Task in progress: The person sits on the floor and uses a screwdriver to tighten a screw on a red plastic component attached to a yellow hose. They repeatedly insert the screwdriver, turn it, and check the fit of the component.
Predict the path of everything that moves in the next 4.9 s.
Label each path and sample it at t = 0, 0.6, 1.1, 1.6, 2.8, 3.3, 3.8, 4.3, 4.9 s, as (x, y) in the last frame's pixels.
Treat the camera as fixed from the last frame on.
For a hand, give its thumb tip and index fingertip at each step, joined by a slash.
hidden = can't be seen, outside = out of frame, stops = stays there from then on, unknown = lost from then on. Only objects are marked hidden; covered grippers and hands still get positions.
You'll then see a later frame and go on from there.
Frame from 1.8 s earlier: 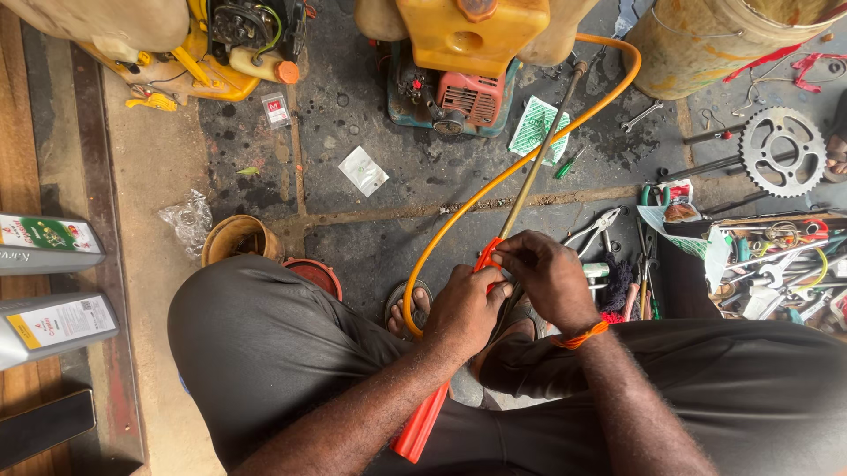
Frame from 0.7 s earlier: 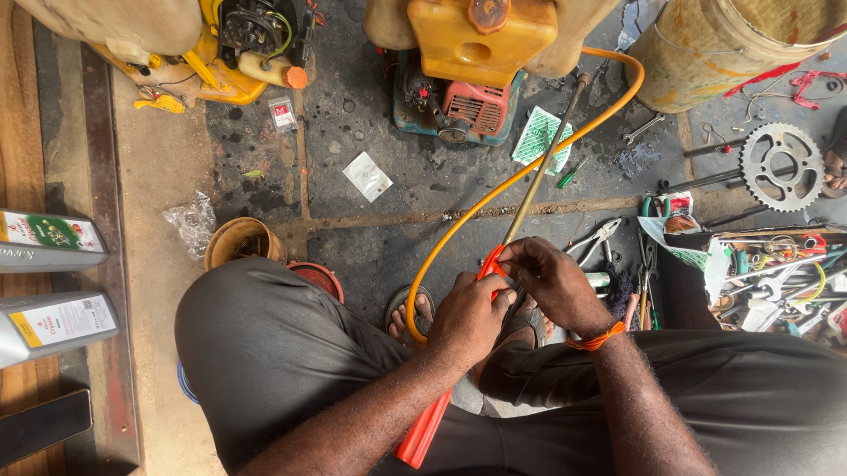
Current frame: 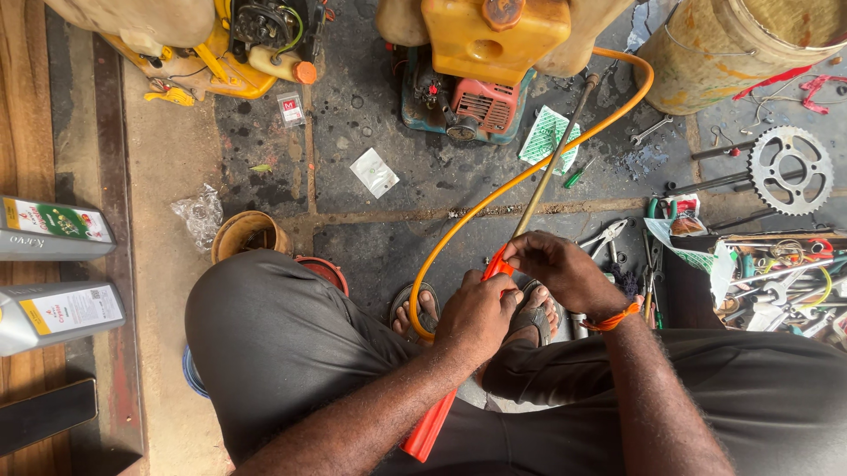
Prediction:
left hand: (515, 295)/(508, 291) (514, 310)/(513, 295) (514, 327)/(503, 311) (528, 294)/(518, 296) (526, 291)/(497, 278) (526, 285)/(498, 271) (521, 297)/(495, 276) stops
right hand: (513, 263)/(504, 257) (517, 263)/(494, 250) (522, 269)/(499, 250) (529, 266)/(510, 248) (531, 269)/(529, 227) (531, 263)/(513, 246) (534, 268)/(507, 249) (523, 266)/(503, 250) (521, 270)/(504, 257)

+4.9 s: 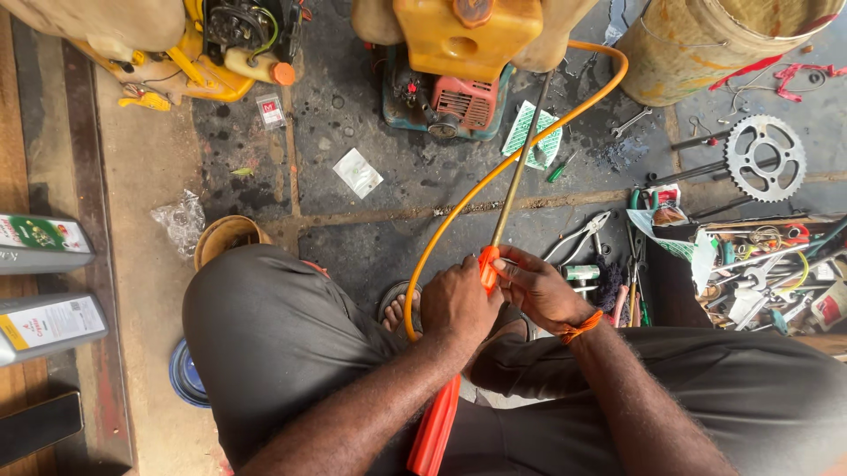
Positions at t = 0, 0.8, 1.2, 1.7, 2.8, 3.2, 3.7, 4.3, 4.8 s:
spray lance with red plastic grips: (488, 268) (491, 275) (487, 285) (489, 285) (486, 283) (485, 284) (479, 259) (465, 267) (455, 266)
yellow hose: (508, 163) (511, 168) (510, 170) (509, 172) (504, 170) (504, 172) (530, 159) (574, 148) (572, 142)
left hand: (498, 292)/(472, 274) (508, 295)/(468, 285) (454, 262)/(467, 248) (463, 270)/(475, 263) (481, 261)/(475, 267) (484, 262)/(475, 267) (494, 269)/(470, 250) (481, 272)/(458, 257) (468, 275)/(447, 255)
right hand: (503, 266)/(487, 254) (506, 268)/(487, 253) (511, 267)/(490, 255) (508, 266)/(489, 255) (505, 263)/(485, 255) (503, 264)/(486, 254) (495, 256)/(482, 241) (759, 340)/(826, 275) (651, 365)/(666, 362)

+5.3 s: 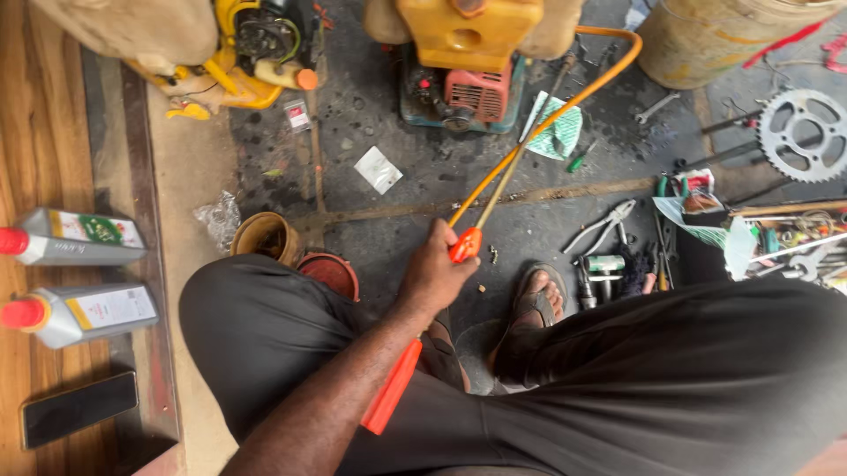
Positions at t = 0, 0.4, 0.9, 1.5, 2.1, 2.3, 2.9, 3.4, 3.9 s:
yellow hose: (515, 152) (505, 152) (492, 158) stops
long yellow screwdriver with green handle: (693, 369) (660, 342) (605, 298) (595, 292) (593, 289) (595, 288) (590, 286) (604, 284) (603, 264)
right hand: (727, 360)/(744, 356) (786, 360)/(802, 333) (664, 342)/(656, 300) (651, 338)/(650, 301) (650, 338)/(647, 301) (650, 338)/(648, 300) (657, 335)/(643, 291) (677, 319)/(668, 296) (666, 284)/(664, 271)

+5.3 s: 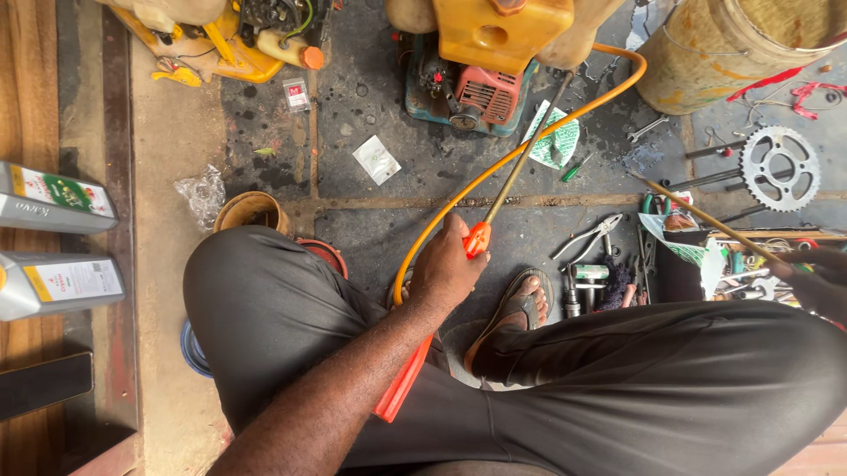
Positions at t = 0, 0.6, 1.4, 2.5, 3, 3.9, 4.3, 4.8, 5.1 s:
spray lance with red plastic grips: (476, 241) (477, 240) (477, 240) (476, 240) (475, 237) (473, 238) (466, 252) (477, 258) (483, 258)
yellow hose: (512, 155) (517, 155) (513, 154) (512, 154) (511, 151) (515, 155) (545, 161) (539, 160) (540, 152)
long yellow screwdriver with green handle: (728, 231) (629, 284) (608, 283) (609, 282) (605, 276) (650, 268) stops
left hand: (487, 255)/(464, 234) (491, 252)/(468, 232) (486, 255)/(464, 236) (484, 256)/(462, 233) (483, 251)/(461, 227) (485, 250)/(462, 234) (465, 236)/(477, 249) (485, 242)/(474, 267) (498, 255)/(483, 274)
right hand: (771, 269)/(771, 271) (693, 330)/(689, 303) (656, 318)/(662, 299) (662, 289)/(654, 294) (656, 285)/(658, 293) (748, 269)/(737, 279) (775, 292)/(763, 295) (762, 268)/(766, 252) (518, 238)/(523, 228)

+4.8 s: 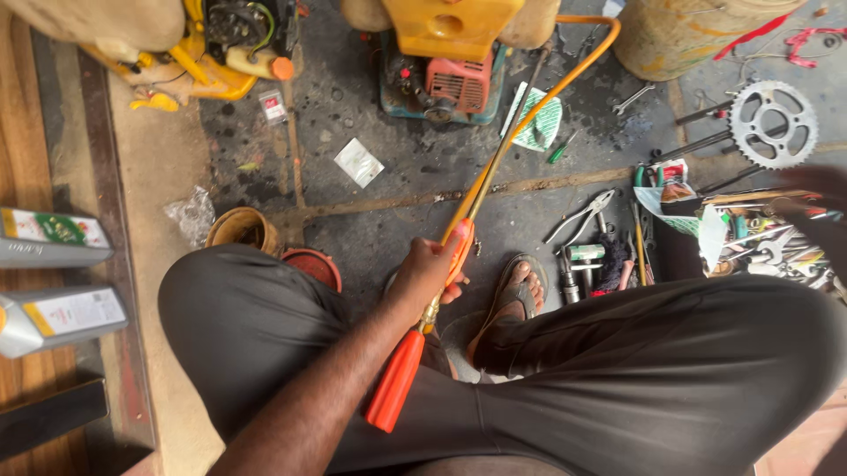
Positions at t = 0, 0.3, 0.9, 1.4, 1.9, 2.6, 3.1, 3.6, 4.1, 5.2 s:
yellow hose: (504, 147) (504, 138) (482, 118) (491, 125) (493, 134) stops
left hand: (460, 236)/(453, 261) (473, 247)/(463, 267) (428, 187)/(423, 200) (443, 200)/(429, 197) (484, 241)/(496, 228) (486, 240)/(493, 244) (490, 247)/(500, 258) (491, 242)/(494, 250) (490, 241)/(491, 248) (485, 239)/(488, 255)
right hand: (748, 232)/(753, 215) (498, 227)/(503, 216) (460, 245)/(466, 233) (484, 222)/(492, 225) (516, 263)/(513, 241) (507, 254)/(506, 235) (509, 264)/(510, 246) (511, 261)/(512, 237) (504, 264)/(506, 236) (500, 260)/(498, 241)

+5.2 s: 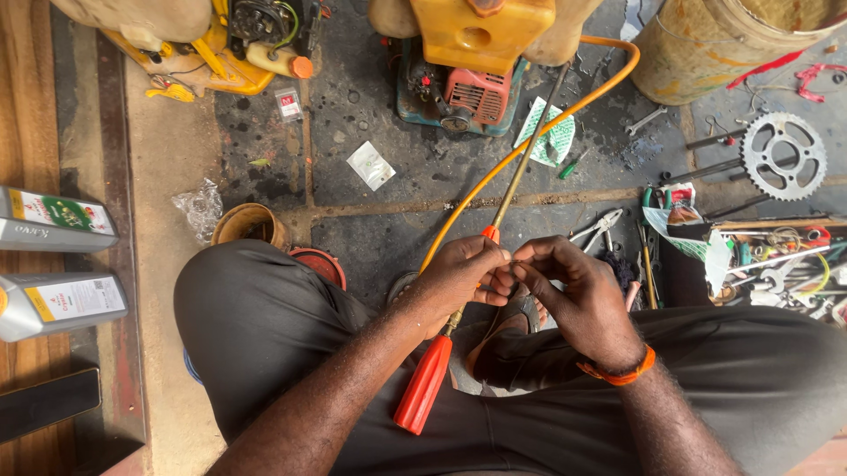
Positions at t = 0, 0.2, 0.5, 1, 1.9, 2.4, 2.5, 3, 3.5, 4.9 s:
spray lance with red plastic grips: (479, 257) (479, 257) (479, 257) (482, 255) (477, 257) (475, 259) (475, 258) (478, 259) (467, 272) (463, 273)
small metal screw: (511, 263) (508, 264) (519, 259) (518, 259) (483, 267) (482, 262) (481, 262) hidden hidden hidden
left hand: (505, 253)/(507, 268) (503, 252)/(503, 273) (510, 246)/(509, 260) (507, 246)/(506, 265) (453, 255)/(473, 273) (452, 258)/(470, 274) (452, 258)/(470, 274) (455, 258)/(469, 275) (454, 256)/(453, 266) (448, 259)/(446, 264)
right hand: (521, 276)/(519, 256) (523, 280)/(520, 258) (527, 274)/(525, 255) (526, 275)/(527, 257) (492, 275)/(486, 266) (487, 270)/(486, 257) (486, 270)/(485, 258) (484, 274)/(481, 253) (480, 281)/(456, 252) (475, 282)/(455, 251)

